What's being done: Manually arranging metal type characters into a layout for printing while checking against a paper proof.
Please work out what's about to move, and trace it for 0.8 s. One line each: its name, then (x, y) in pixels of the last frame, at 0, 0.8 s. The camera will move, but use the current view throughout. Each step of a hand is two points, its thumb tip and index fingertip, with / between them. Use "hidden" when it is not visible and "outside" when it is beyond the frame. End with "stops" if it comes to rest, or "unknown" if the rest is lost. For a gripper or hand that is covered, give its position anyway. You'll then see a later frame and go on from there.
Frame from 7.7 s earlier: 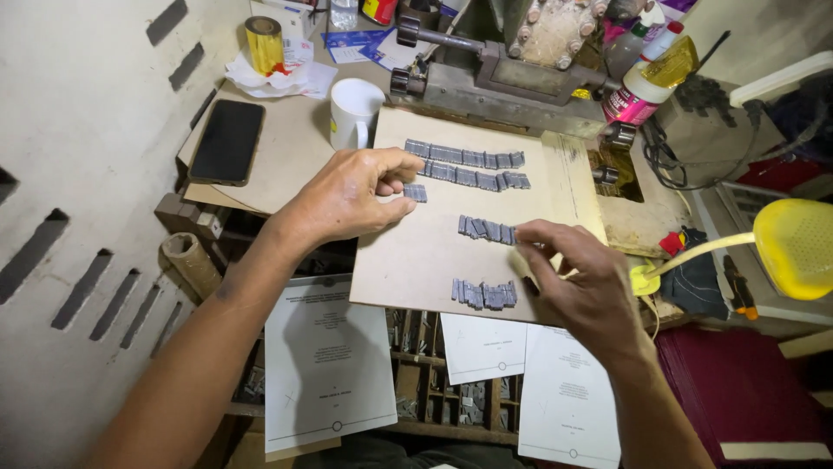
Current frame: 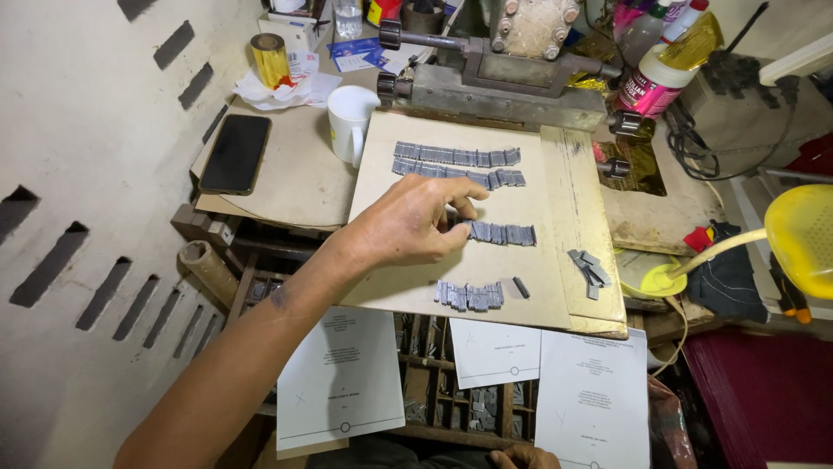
left hand: (462, 229)/(487, 200) (482, 241)/(502, 203)

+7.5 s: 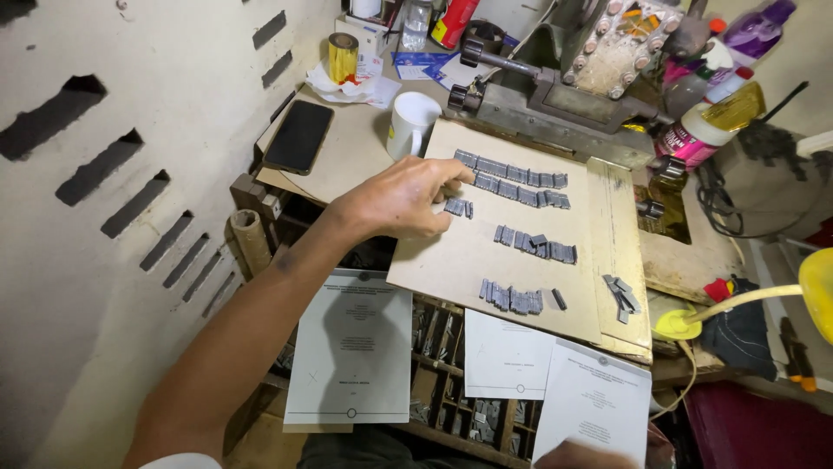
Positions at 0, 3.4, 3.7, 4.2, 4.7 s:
left hand: (439, 216)/(465, 185) (282, 343)/(285, 327) (283, 344)/(286, 328) (285, 345)/(286, 329) (281, 333)/(278, 318)
right hand: outside/(603, 466) (525, 436)/(546, 425) (500, 262)/(500, 224) (469, 234)/(458, 176) (475, 234)/(462, 181)

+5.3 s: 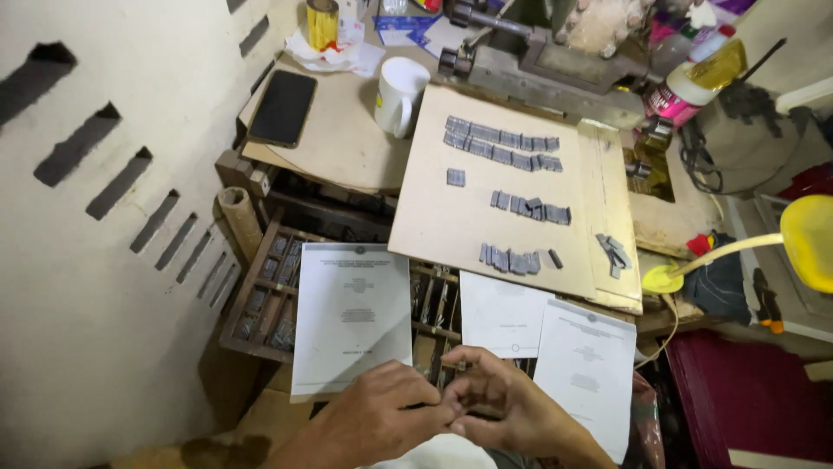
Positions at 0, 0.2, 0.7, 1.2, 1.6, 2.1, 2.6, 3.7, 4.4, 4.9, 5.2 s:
small grey metal type piece: hidden hidden hidden (443, 374) (451, 374) (454, 375) (491, 383) (552, 386) (551, 392) stops
left hand: (454, 420)/(443, 421) (454, 417)/(469, 411) (450, 376)/(454, 372) (453, 380)/(459, 378) (451, 381)/(455, 374) (453, 388)/(455, 376) (498, 397)/(499, 391) (555, 393)/(562, 399) (555, 402)/(556, 404) (555, 405)/(558, 398) (550, 404)/(557, 396)
right hand: (453, 426)/(442, 363) (463, 412)/(452, 375) (441, 395)/(440, 362) (445, 398)/(446, 367) (452, 389)/(459, 351) (452, 392)/(465, 356) (484, 401)/(498, 380) (541, 403)/(556, 388) (543, 407)/(555, 393) stops

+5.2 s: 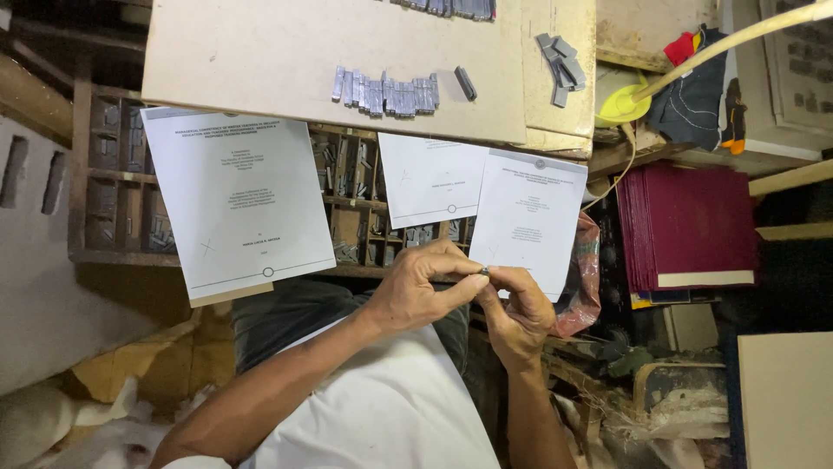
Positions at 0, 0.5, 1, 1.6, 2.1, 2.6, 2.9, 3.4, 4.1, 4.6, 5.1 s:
small grey metal type piece: (484, 271) (470, 275) (413, 254) (413, 253) (417, 260) (388, 278) (357, 283) outside outside outside outside
left hand: (481, 280)/(489, 269) (456, 278)/(468, 276) (381, 269)/(399, 259) (395, 266)/(407, 255) (397, 272)/(409, 260) (376, 287)/(377, 278) (345, 285)/(343, 257) (146, 207)/(133, 189) (165, 205)/(154, 192) (159, 205)/(153, 193) (153, 206)/(151, 194)
right hand: (479, 280)/(490, 266) (474, 286)/(474, 275) (426, 271)/(426, 253) (429, 262)/(431, 244) (429, 269)/(431, 255) (389, 288)/(389, 285) (366, 290)/(368, 290) (452, 16)/(459, 8) outside outside outside

